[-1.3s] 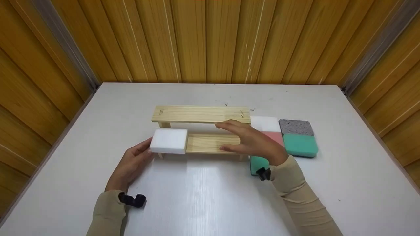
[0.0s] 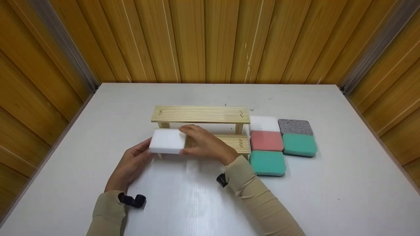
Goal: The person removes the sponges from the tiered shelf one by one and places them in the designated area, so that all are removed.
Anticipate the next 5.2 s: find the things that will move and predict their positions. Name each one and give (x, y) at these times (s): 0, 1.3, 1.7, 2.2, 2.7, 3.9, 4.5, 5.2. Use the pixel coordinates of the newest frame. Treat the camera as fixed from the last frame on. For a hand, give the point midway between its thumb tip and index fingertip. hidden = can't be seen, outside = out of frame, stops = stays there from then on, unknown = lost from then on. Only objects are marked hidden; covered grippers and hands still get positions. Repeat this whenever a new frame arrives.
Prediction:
white sponge: (168, 140) (170, 140) (173, 142) (179, 145) (186, 148) (222, 147) (243, 146) (271, 147)
right hand: (183, 143) (181, 144) (185, 146) (192, 148) (198, 151) (233, 150) (254, 149) (282, 150)

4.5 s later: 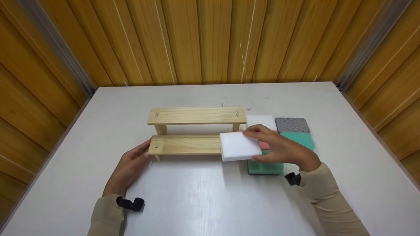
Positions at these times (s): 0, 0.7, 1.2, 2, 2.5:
white sponge: (240, 146) (268, 146) (283, 147) (299, 153) (306, 156)
right hand: (251, 148) (279, 148) (294, 151) (311, 156) (316, 159)

